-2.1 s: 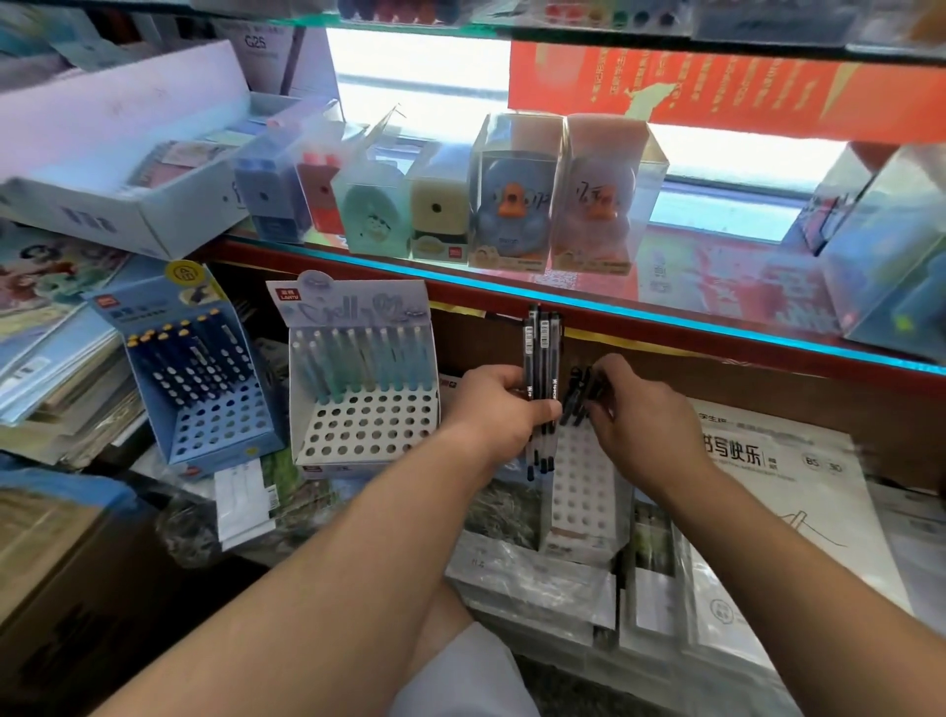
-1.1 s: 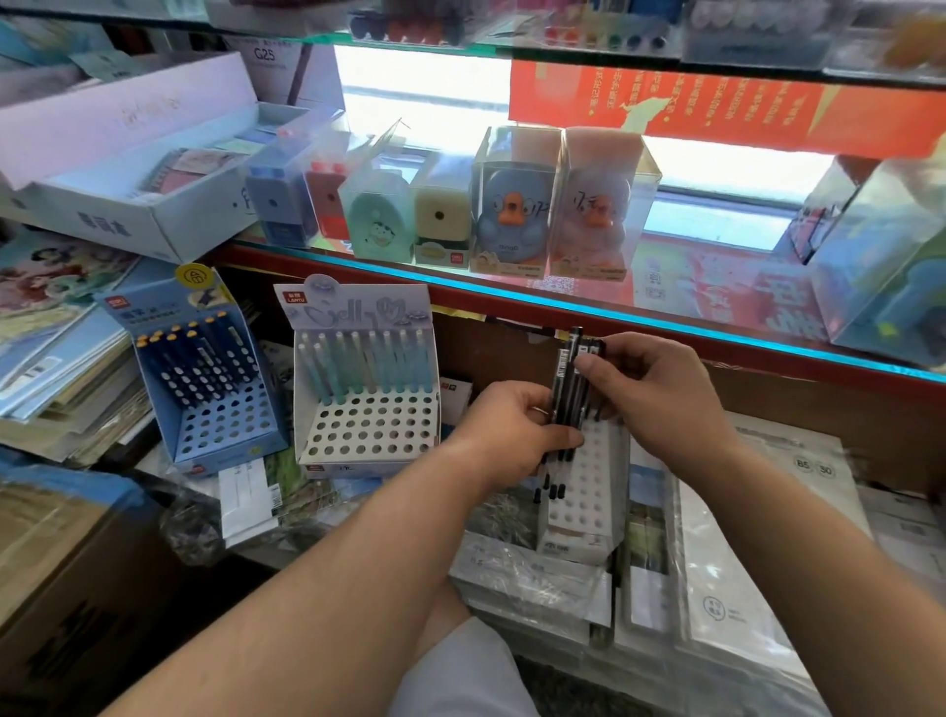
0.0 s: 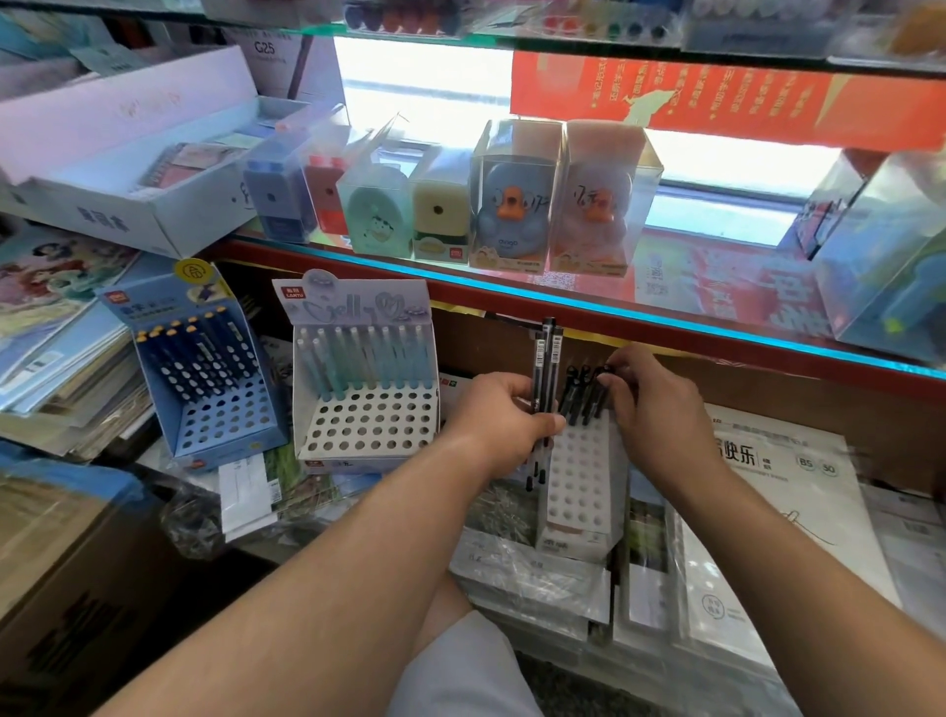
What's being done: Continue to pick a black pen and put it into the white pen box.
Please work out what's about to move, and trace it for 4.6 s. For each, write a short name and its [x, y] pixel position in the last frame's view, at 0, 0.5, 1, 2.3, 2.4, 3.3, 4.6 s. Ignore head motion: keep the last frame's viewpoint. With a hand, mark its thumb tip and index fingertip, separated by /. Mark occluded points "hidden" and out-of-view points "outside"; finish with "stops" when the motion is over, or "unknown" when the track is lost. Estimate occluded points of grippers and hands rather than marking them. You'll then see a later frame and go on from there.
bunch of black pens: [544, 393] [572, 403] [543, 392] [555, 401] [563, 403] [530, 395] [539, 396]
black pen: hidden [583, 397] [624, 382] [609, 397] [607, 401] [607, 401] hidden
black pen: hidden hidden hidden hidden hidden [626, 374] [567, 409]
left hand: [563, 416]/[560, 407] [589, 436]/[592, 416] [561, 417]/[560, 409] [574, 432]/[571, 419] [580, 436]/[579, 421] [548, 402]/[540, 386] [552, 420]/[551, 401]
right hand: [605, 373]/[608, 370] [584, 358]/[585, 346] [632, 355]/[641, 341] [616, 384]/[615, 368] [619, 362]/[615, 349] [670, 321]/[664, 325] [574, 391]/[575, 381]

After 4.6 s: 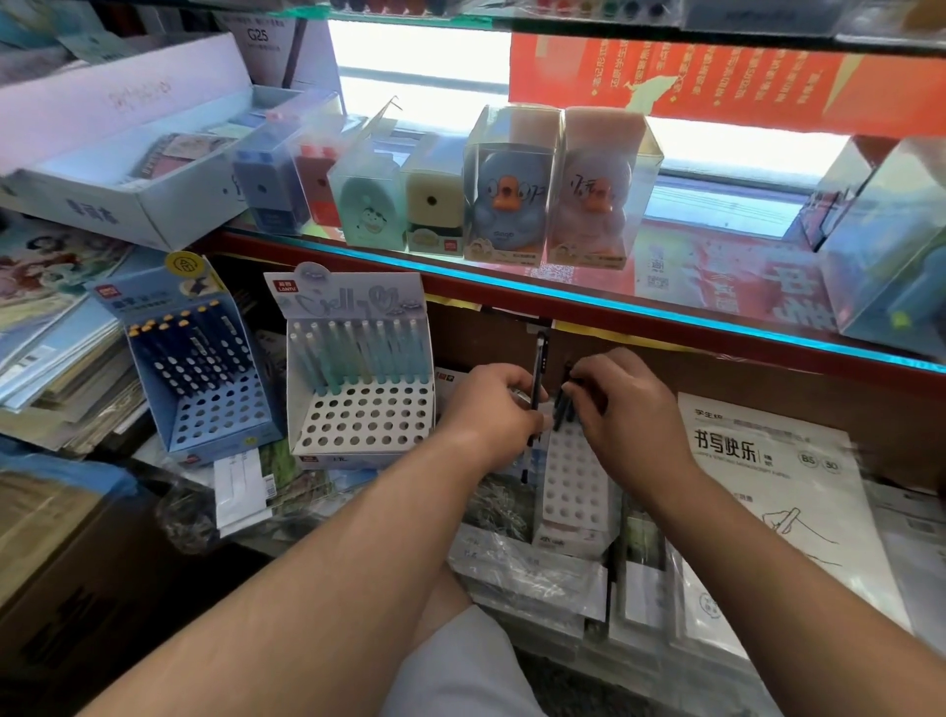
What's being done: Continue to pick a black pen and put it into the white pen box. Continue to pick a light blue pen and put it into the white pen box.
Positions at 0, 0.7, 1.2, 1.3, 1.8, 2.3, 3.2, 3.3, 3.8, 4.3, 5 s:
bunch of black pens: [535, 392] [608, 381] [603, 393] [601, 392] [587, 399] hidden hidden hidden hidden hidden hidden
left hand: [548, 416]/[547, 397] [574, 431]/[564, 403] [561, 483]/[545, 438] [558, 485]/[546, 443] [560, 490]/[548, 443] [535, 463]/[519, 429] outside outside outside outside outside
right hand: [571, 387]/[572, 377] [630, 331]/[628, 329] [610, 373]/[608, 358] [608, 373]/[607, 356] [591, 392]/[594, 369] [569, 401]/[577, 374] outside outside outside outside outside

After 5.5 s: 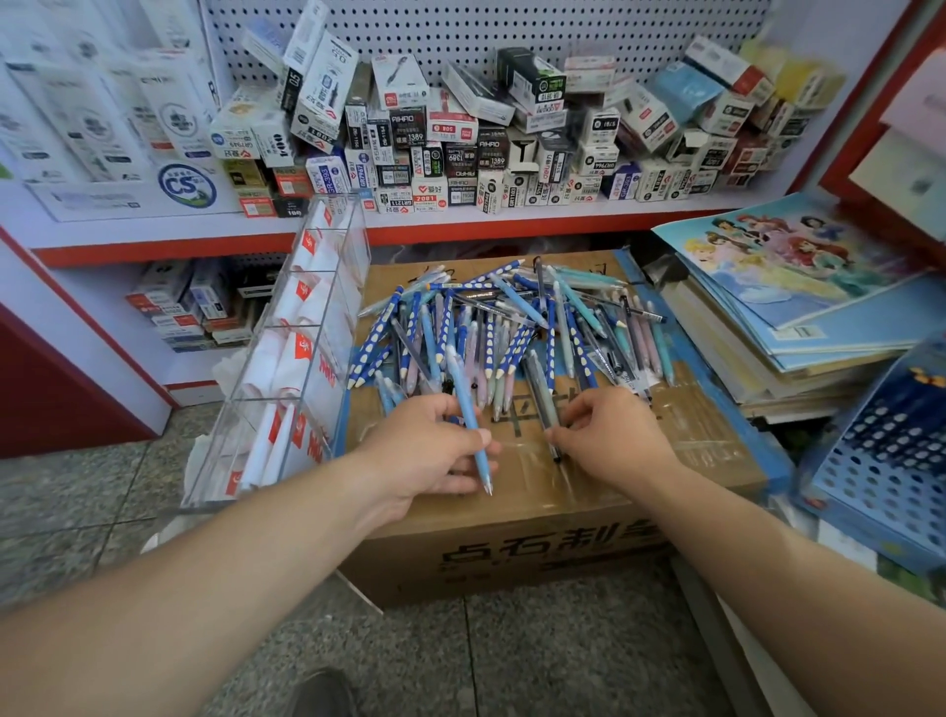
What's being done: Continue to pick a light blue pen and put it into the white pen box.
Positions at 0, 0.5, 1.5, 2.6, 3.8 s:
light blue pen: [469, 418] [466, 433] [384, 522] [383, 516] [373, 537]
pale grey pen: [542, 390] [498, 405] [382, 529] [381, 520] [376, 541]
pale pink pen: hidden hidden [433, 430] [402, 504] [396, 524]
light blue pen: [396, 392] [396, 392] [396, 392] [405, 434] [400, 527]
left hand: [487, 436]/[488, 417] [488, 442]/[492, 441] [405, 533]/[409, 517] [419, 523]/[422, 514] [419, 545]/[418, 525]
right hand: [546, 425]/[563, 424] [536, 443]/[531, 443] [441, 475]/[451, 466] [434, 472]/[447, 458] [427, 468]/[436, 477]

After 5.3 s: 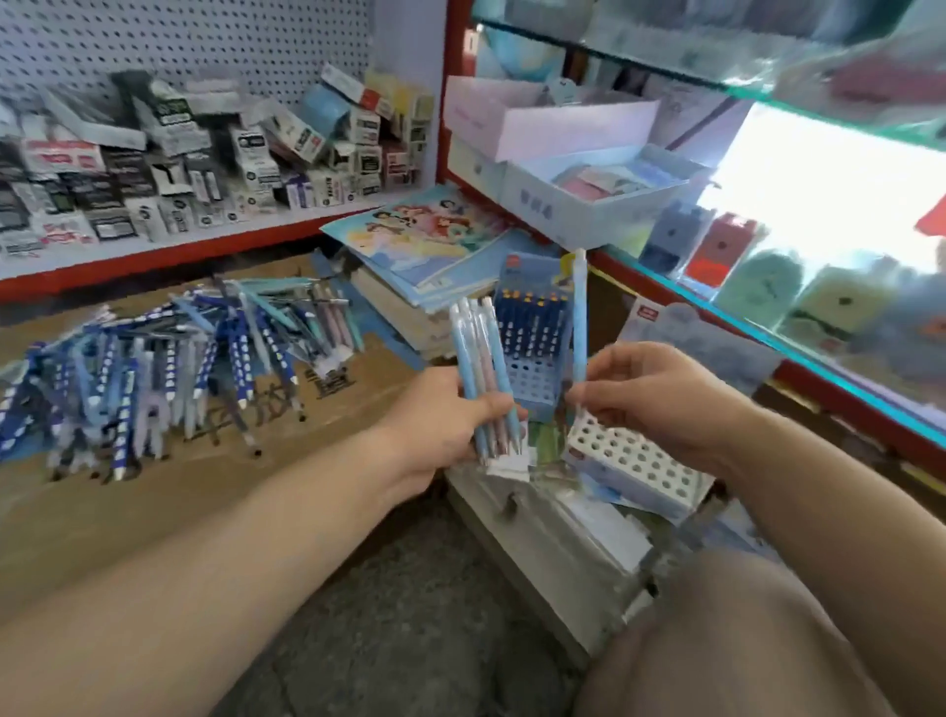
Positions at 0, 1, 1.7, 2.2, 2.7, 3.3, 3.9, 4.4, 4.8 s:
light blue pen: [470, 381] [556, 400] [558, 403] [568, 410] [569, 409] [575, 414] [578, 417] [584, 418] [594, 422]
pale grey pen: [480, 377] [564, 401] [566, 402] [578, 408] hidden hidden hidden hidden [606, 418]
pale pink pen: [491, 377] [574, 399] [576, 399] [587, 405] [586, 405] [593, 412] [596, 414] [603, 415] [642, 402]
light blue pen: [503, 374] [580, 403] [582, 404] [595, 411] [673, 374] [664, 381] [652, 390] stops
light blue pen: [579, 333] [664, 376] [635, 388] [620, 385] stops
left hand: [504, 396]/[511, 394] [583, 424]/[583, 414] [583, 424]/[585, 417] [593, 434]/[595, 425] [590, 435]/[590, 425] [597, 441]/[596, 433] [599, 444]/[598, 436] [605, 448]/[606, 439] [615, 454]/[621, 441]
right hand: [567, 399]/[576, 397] [645, 389]/[647, 381] [625, 392]/[630, 400] [643, 365]/[656, 366] [688, 349]/[693, 340] [677, 360]/[680, 348] [662, 370]/[665, 367] [655, 370]/[672, 367] [658, 371]/[653, 371]

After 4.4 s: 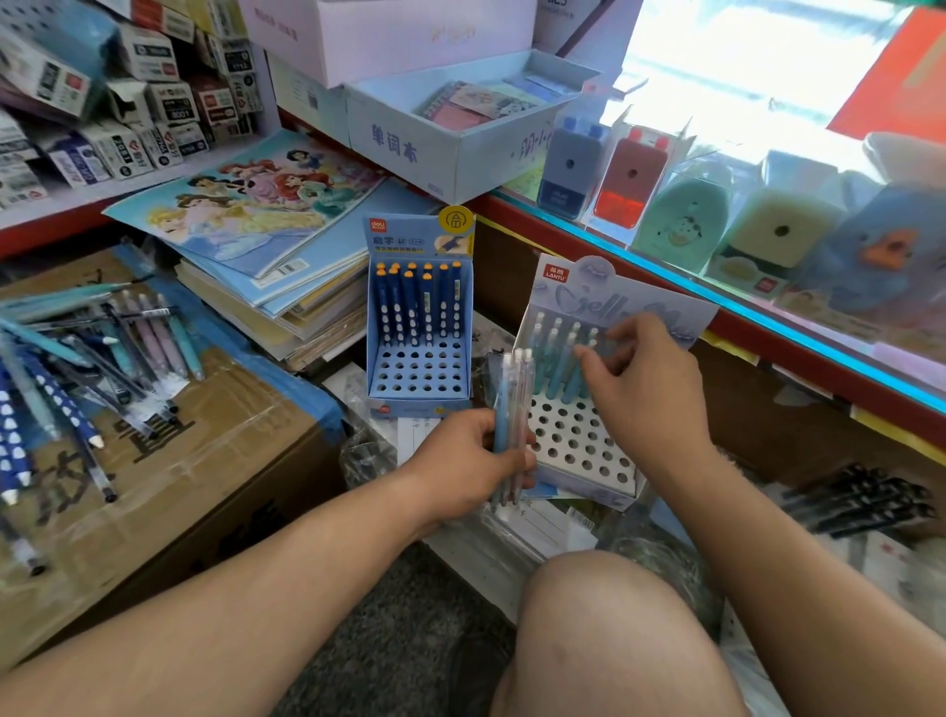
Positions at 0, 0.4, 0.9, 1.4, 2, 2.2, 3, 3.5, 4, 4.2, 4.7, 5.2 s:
light blue pen: [503, 418] [515, 424] [501, 425] [502, 423] [510, 423] [529, 425] [517, 406] [549, 400] [653, 371] [658, 374] [652, 378] [642, 385]
pale grey pen: hidden [529, 416] [514, 422] [518, 423] [529, 423] [552, 426] [623, 377] stops
pale pink pen: [523, 417] [566, 402] [613, 364] [620, 363] [602, 375] stops
left hand: [531, 453]/[532, 440] [544, 461]/[549, 442] [534, 456]/[525, 438] [537, 458]/[526, 436] [542, 462]/[537, 437] [556, 473]/[561, 443] [531, 447]/[519, 425] [548, 445]/[549, 421] [532, 416]/[502, 369] [534, 431]/[502, 379] [530, 432]/[513, 397] [529, 434]/[512, 396]
right hand: [580, 345]/[600, 337] [582, 351]/[576, 351] [634, 330]/[636, 323] [638, 330]/[640, 322] [606, 354]/[625, 346] [562, 387]/[558, 388] [629, 356]/[640, 339] [602, 369]/[615, 374] [661, 352]/[660, 347] [664, 359]/[665, 349] [657, 360]/[659, 356] [645, 377]/[647, 364]

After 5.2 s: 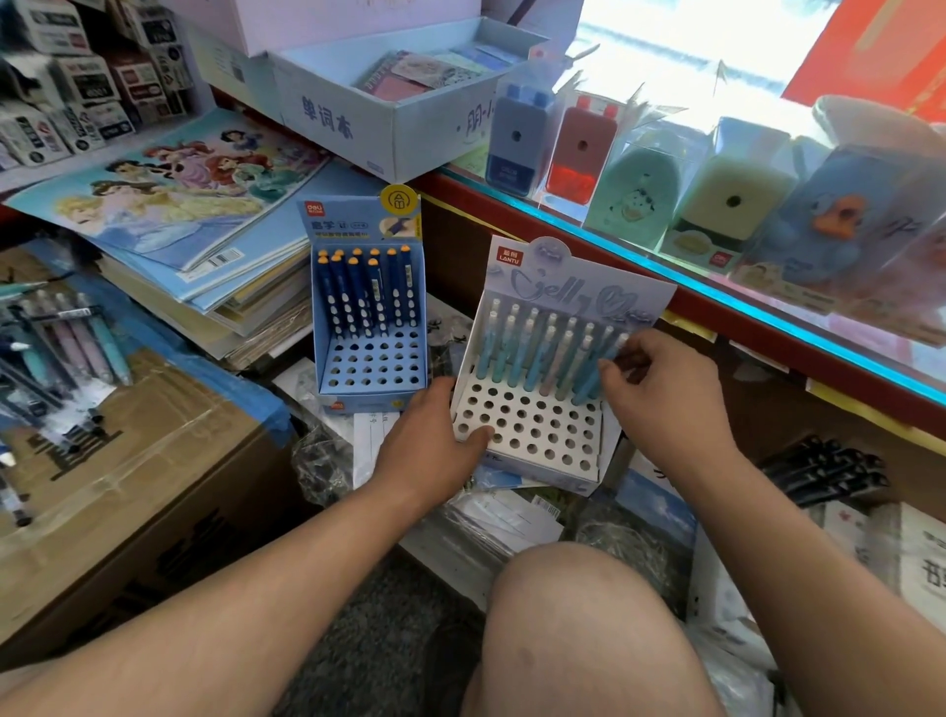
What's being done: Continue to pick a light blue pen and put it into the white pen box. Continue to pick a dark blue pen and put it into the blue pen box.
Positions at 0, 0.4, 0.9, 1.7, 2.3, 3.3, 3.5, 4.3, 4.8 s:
left hand: [489, 424]/[470, 385] [490, 425]/[469, 385] [487, 425]/[463, 381] outside outside outside outside outside outside
right hand: [603, 359]/[605, 346] [602, 339]/[614, 334] [581, 362]/[608, 338] outside outside outside outside outside outside

